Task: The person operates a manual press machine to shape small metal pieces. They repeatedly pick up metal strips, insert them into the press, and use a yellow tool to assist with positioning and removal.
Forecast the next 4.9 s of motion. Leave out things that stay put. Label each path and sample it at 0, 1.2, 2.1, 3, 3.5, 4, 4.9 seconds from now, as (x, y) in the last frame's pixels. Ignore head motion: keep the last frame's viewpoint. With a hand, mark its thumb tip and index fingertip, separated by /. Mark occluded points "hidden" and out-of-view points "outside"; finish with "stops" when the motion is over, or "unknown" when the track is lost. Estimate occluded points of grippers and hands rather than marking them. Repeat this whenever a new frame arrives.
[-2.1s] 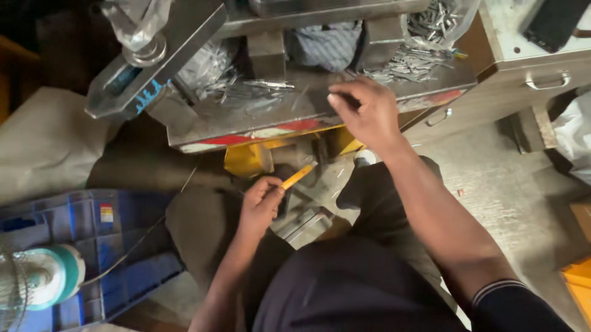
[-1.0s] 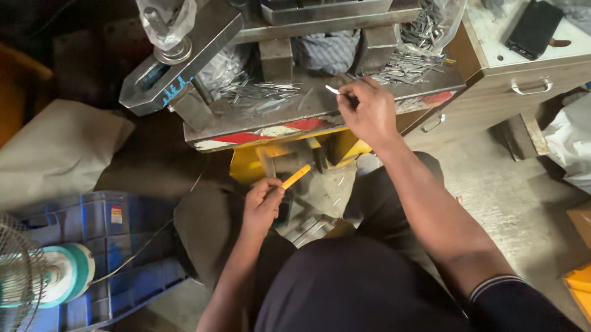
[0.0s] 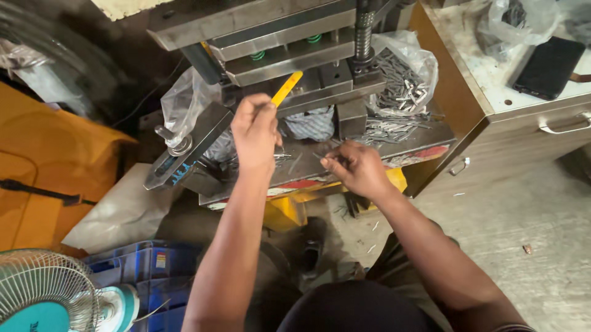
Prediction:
yellow flat tool with metal tip: (284, 90) (262, 233) (258, 239) (272, 100) (283, 84) (301, 103) (341, 227)
left hand: (272, 106)/(271, 101) (241, 252)/(243, 247) (237, 254)/(240, 247) (257, 120)/(258, 112) (268, 93)/(270, 89) (282, 121)/(284, 116) (331, 229)/(334, 226)
right hand: (324, 163)/(332, 157) (310, 117)/(317, 68) (432, 96)/(441, 84) (357, 149)/(361, 142) (352, 152)/(359, 146) (355, 153)/(361, 146) (333, 101)/(326, 73)

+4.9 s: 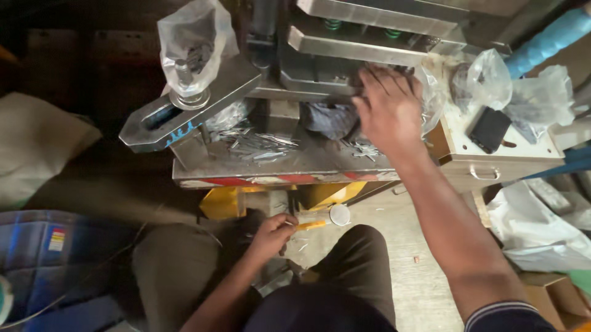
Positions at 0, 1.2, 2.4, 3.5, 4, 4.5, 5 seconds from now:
yellow flat tool with metal tip: (307, 226) (317, 227) (312, 229) stops
left hand: (297, 226)/(300, 223) (306, 231)/(309, 228) (300, 235)/(302, 232) (302, 237)/(305, 235) stops
right hand: (355, 101)/(363, 71) (351, 75)/(371, 47) (352, 96)/(363, 84) (335, 160)/(340, 155) (361, 78)/(356, 66) (361, 82)/(358, 67) (345, 98)/(354, 71)

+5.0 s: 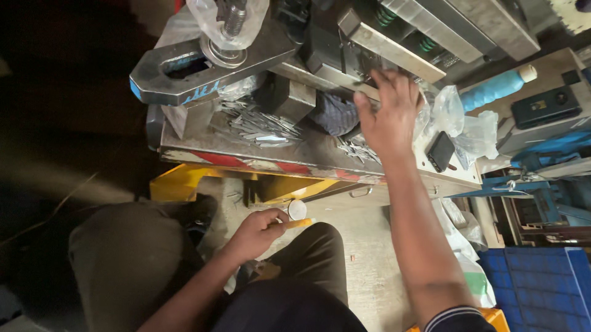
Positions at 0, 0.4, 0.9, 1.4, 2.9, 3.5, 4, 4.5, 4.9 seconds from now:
yellow flat tool with metal tip: (295, 224) (295, 224) (297, 224) (299, 223) (305, 227) (300, 223) (300, 223) (296, 155) (313, 48)
left hand: (285, 228)/(287, 226) (284, 229)/(286, 227) (287, 227)/(289, 227) (288, 227)/(289, 225) (290, 232)/(293, 230) (291, 225)/(292, 227) (287, 228)/(288, 227) (264, 179)/(268, 172) (292, 46)/(298, 41)
right hand: (358, 97)/(372, 72) (381, 93)/(386, 92) (386, 91)/(386, 87) (357, 73)/(379, 52) (351, 80)/(384, 46) (360, 71)/(387, 43) (358, 84)/(387, 56) (323, 95)/(354, 46) (314, 85)/(335, 34)

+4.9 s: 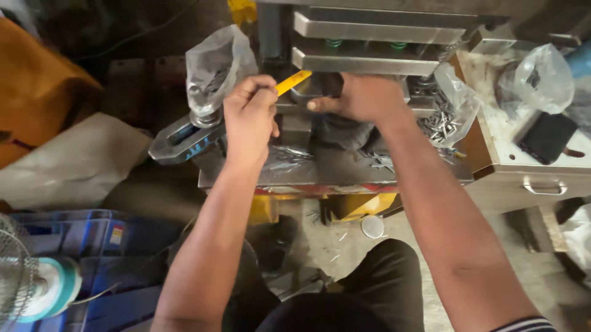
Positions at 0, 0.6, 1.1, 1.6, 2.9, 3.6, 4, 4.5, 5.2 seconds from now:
yellow flat tool with metal tip: (291, 83) (280, 97) (306, 85) (307, 85) (305, 189) (319, 221) (319, 218) (321, 219) (325, 222)
left hand: (271, 89)/(276, 82) (261, 114)/(264, 107) (284, 96)/(287, 91) (287, 94)/(290, 89) (280, 210)/(283, 207) (311, 222)/(314, 220) (308, 218)/(312, 215) (311, 223)/(313, 222) (315, 226)/(317, 224)
right hand: (311, 111)/(325, 58) (311, 111)/(321, 72) (311, 113)/(332, 61) (310, 113)/(332, 61) (316, 107)/(330, 59) (318, 101)/(314, 81) (237, 71)/(229, 62) (298, 116)/(297, 98) (321, 94)/(318, 90)

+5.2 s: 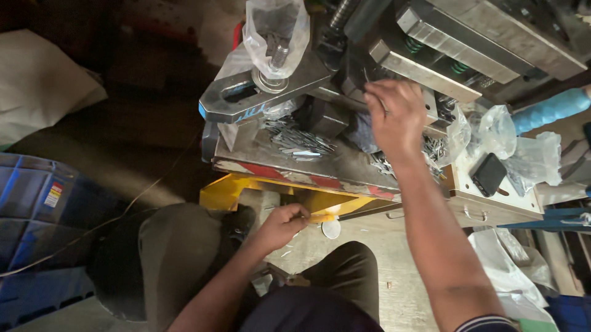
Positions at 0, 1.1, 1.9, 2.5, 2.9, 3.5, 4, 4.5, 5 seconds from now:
right hand: (369, 95)/(369, 89) (353, 97)/(380, 51) unknown

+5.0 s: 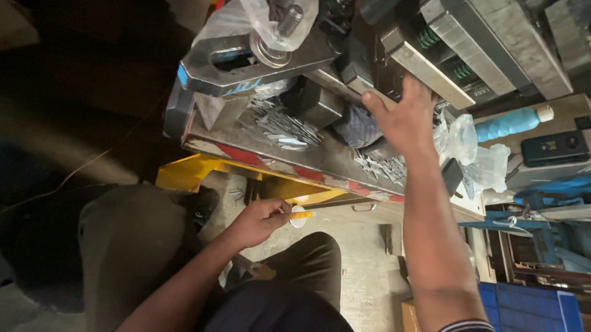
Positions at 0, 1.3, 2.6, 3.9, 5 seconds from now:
yellow flat tool with metal tip: (299, 215) (298, 217) (290, 218) hidden (258, 248)
left hand: (288, 218)/(288, 217) (286, 221)/(288, 218) (283, 220)/(284, 217) outside (253, 253)/(249, 248)
right hand: (364, 96)/(398, 73) (379, 80)/(392, 58) (346, 187)/(359, 175) (369, 155)/(361, 165) (352, 170)/(348, 179)

